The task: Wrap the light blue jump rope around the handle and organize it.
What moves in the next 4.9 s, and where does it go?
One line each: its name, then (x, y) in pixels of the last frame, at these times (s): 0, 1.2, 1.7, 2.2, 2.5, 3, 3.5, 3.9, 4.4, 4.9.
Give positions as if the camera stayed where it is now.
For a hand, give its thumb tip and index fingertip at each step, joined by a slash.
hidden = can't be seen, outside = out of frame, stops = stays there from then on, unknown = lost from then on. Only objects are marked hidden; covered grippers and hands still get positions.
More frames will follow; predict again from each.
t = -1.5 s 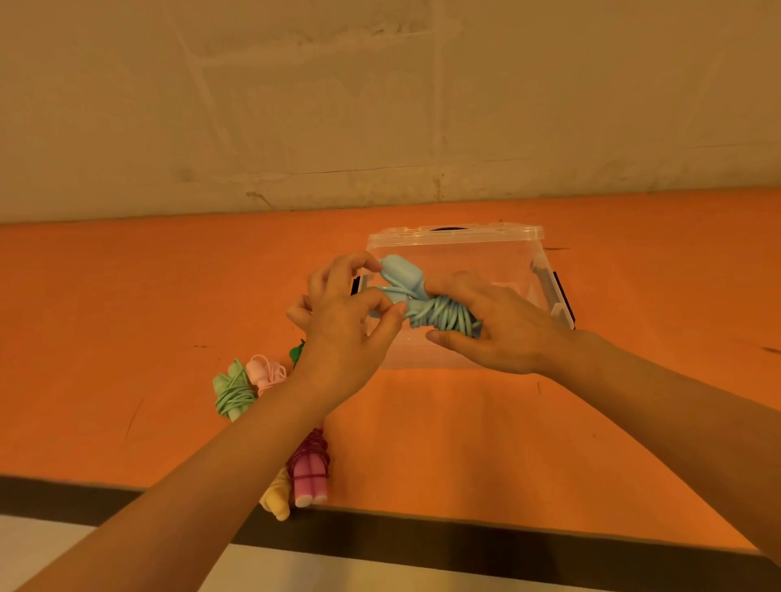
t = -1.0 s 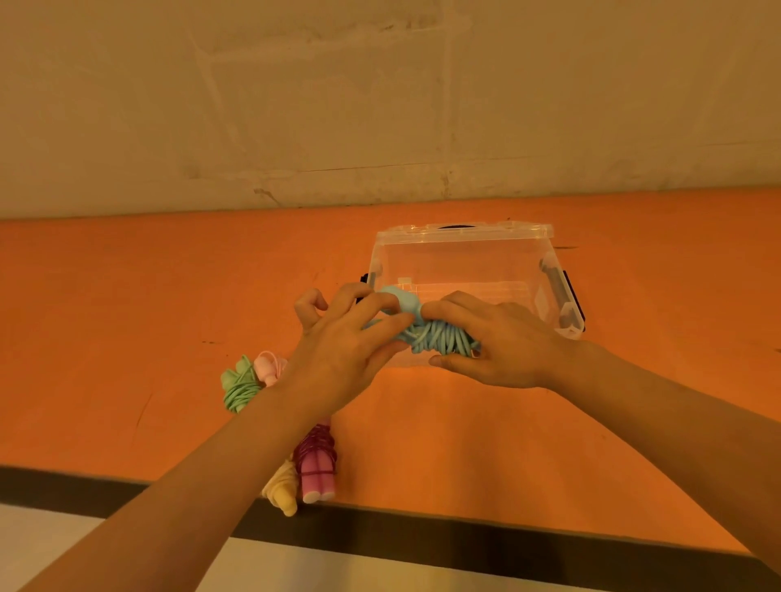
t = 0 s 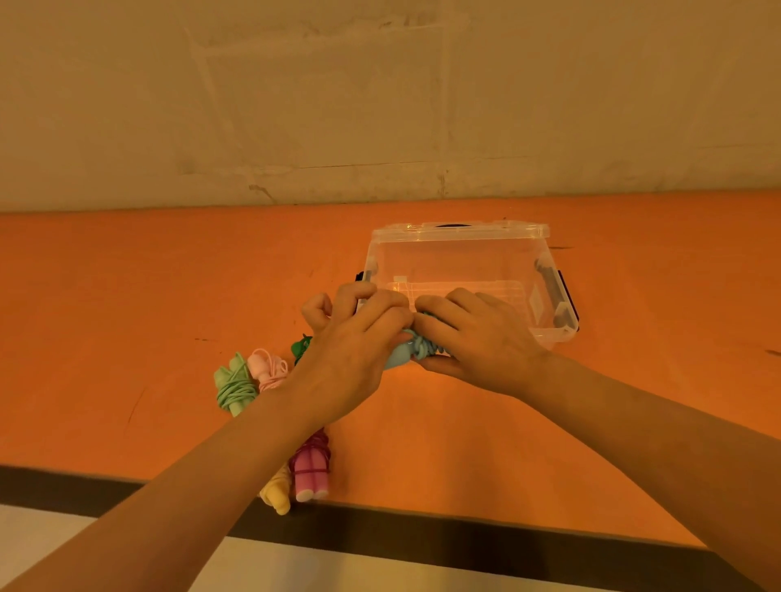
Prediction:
light blue jump rope: (427, 347) (454, 358) (433, 377) (421, 381) (411, 402) (372, 413) (344, 417) (348, 427) (341, 433) (341, 433)
left hand: (402, 322)/(410, 316) (434, 370)/(422, 368) (406, 371)/(412, 366) (395, 398)/(396, 359) (377, 399)/(383, 380) (334, 415)/(342, 379) (328, 451)/(321, 407) (321, 495)/(312, 410) (320, 502)/(311, 409) (321, 489)/(298, 409)
right hand: (413, 349)/(414, 316) (446, 370)/(442, 337) (424, 391)/(425, 354) (415, 402)/(419, 360) (409, 435)/(411, 393) (359, 431)/(370, 394) (338, 444)/(346, 411) (349, 456)/(341, 410) (333, 462)/(339, 411) (335, 451)/(340, 408)

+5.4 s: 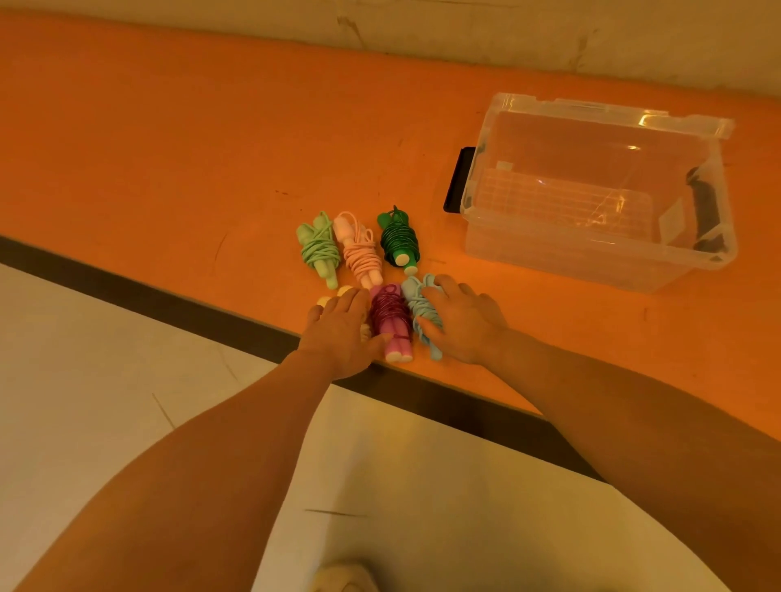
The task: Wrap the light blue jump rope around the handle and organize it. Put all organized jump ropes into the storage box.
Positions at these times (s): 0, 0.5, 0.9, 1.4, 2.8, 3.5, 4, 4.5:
light blue jump rope: (425, 311) (424, 313) (424, 310) (439, 298) (557, 163) (533, 185) stops
magenta jump rope: (390, 320) (390, 320) (396, 315) (405, 310) (529, 159) (507, 186) stops
left hand: (389, 329)/(367, 284) (406, 314)/(379, 281) (405, 315)/(383, 280) (418, 313)/(404, 274) (534, 164)/(520, 138) (508, 205)/(512, 160) (513, 193)/(521, 150) (446, 181)/(436, 158)
right hand: (419, 315)/(422, 284) (419, 306)/(424, 280) (410, 321)/(421, 278) (427, 319)/(433, 277) (547, 174)/(561, 152) (518, 200)/(531, 178) (514, 197)/(533, 171) (471, 171)/(474, 162)

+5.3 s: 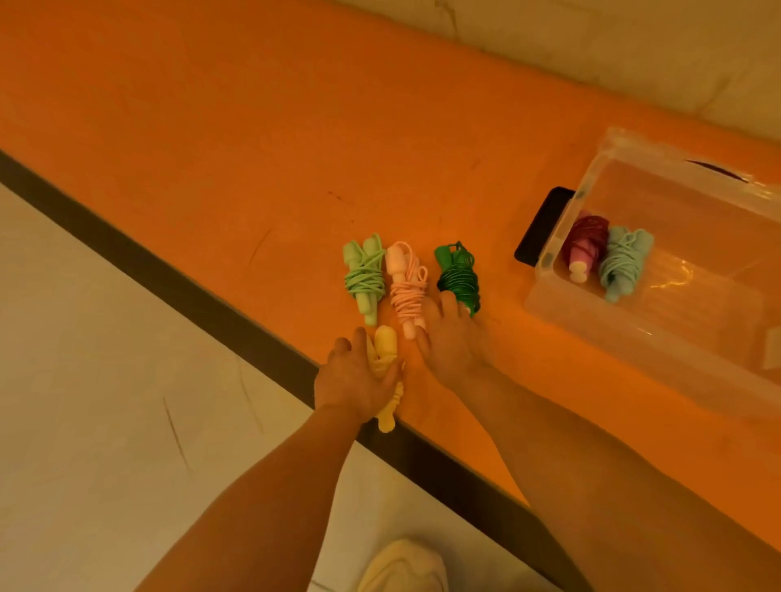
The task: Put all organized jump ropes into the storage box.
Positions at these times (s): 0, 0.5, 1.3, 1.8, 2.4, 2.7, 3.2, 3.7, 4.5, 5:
yellow jump rope: (386, 373) (386, 361) (433, 272) (625, 215) (707, 267) (677, 284) (683, 273) (672, 283) stops
dark green jump rope: (458, 277) (454, 275) (514, 259) (719, 224) (760, 281) (736, 289) (730, 293) (724, 297) stops
left hand: (400, 356)/(367, 337) (397, 350)/(369, 322) (451, 280)/(423, 244) (646, 220)/(617, 179) (737, 264)/(704, 254) (704, 278)/(680, 267) (710, 269)/(683, 260) (659, 256)/(655, 228) (406, 267)/(397, 236) (380, 285)/(363, 256)
right hand: (419, 327)/(428, 297) (436, 290)/(444, 258) (480, 295)/(485, 240) (651, 258)/(679, 206) (713, 301)/(736, 274) (709, 312)/(723, 285) (691, 307)/(727, 275) (705, 275)/(729, 239) (439, 276)/(440, 242) (390, 291)/(404, 259)

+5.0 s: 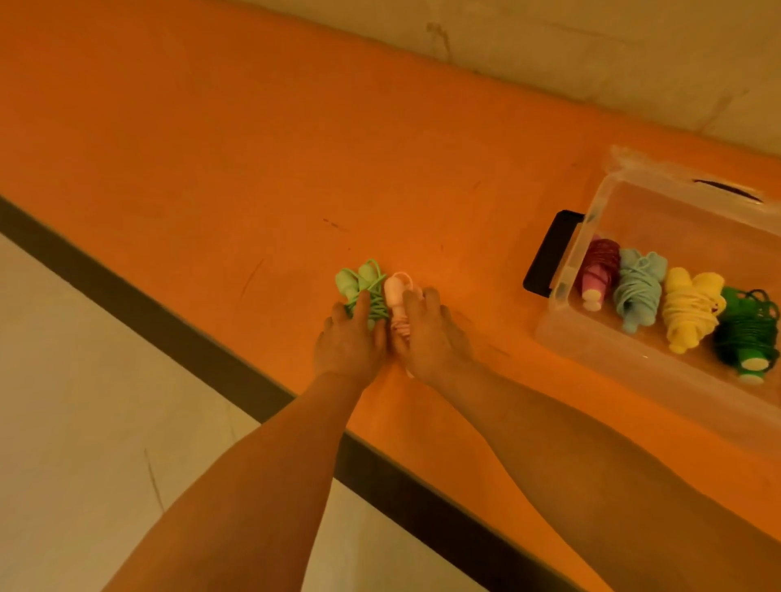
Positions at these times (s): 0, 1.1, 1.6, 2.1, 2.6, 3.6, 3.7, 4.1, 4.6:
light green jump rope: (362, 298) (373, 308) (427, 252) (653, 279) (638, 324) (614, 338) stops
light pink jump rope: (402, 312) (440, 326) (531, 270) (767, 328) (730, 378) (727, 395) stops
left hand: (380, 319)/(361, 288) (377, 334)/(359, 304) (417, 289)/(419, 244) (634, 306)/(659, 255) (627, 341)/(637, 311) (643, 321)/(662, 287) (657, 318)/(670, 278) outside/(767, 227) outside
right hand: (391, 327)/(405, 290) (437, 351)/(434, 298) (529, 305)/(524, 237) (754, 363)/(759, 293) (741, 404)/(712, 355) (728, 375)/(708, 338) (735, 373)/(722, 335) outside outside

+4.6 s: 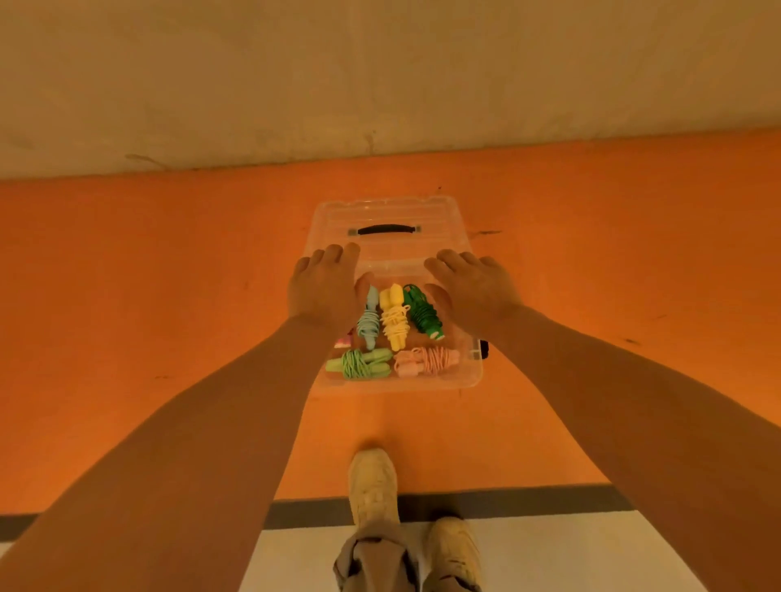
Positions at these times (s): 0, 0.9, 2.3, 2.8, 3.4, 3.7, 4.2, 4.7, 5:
clear box lid with black handle: (386, 231) (386, 231) (390, 313) (390, 322) stops
left hand: (366, 270)/(352, 246) (337, 224)/(330, 211) (304, 344)/(313, 317) (309, 354)/(313, 332) (311, 359)/(311, 327) (319, 357)/(315, 329) (315, 331)/(300, 309) stops
right hand: (428, 280)/(427, 258) (432, 225)/(437, 208) (476, 327)/(471, 301) (475, 347)/(467, 320) (456, 346)/(464, 327) (465, 352)/(465, 331) (462, 323)/(473, 297) stops

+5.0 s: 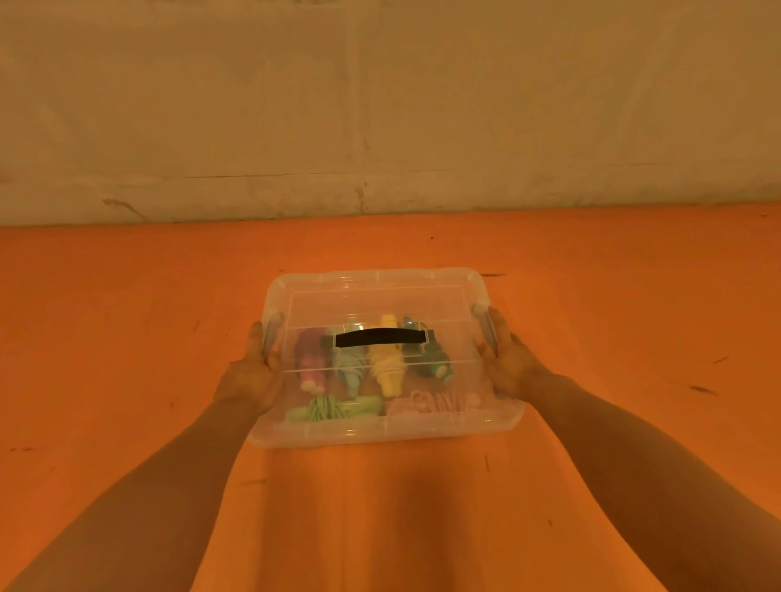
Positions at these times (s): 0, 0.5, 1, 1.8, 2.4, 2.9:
left hand: (275, 346)/(255, 320) (265, 351)/(250, 328) (260, 359)/(250, 335) (259, 350)/(261, 344) (291, 348)/(278, 330) (336, 319)/(330, 286)
right hand: (475, 336)/(488, 306) (483, 336)/(504, 315) (492, 341)/(498, 322) (494, 345)/(491, 310) (450, 332)/(451, 307) (422, 323)/(421, 300)

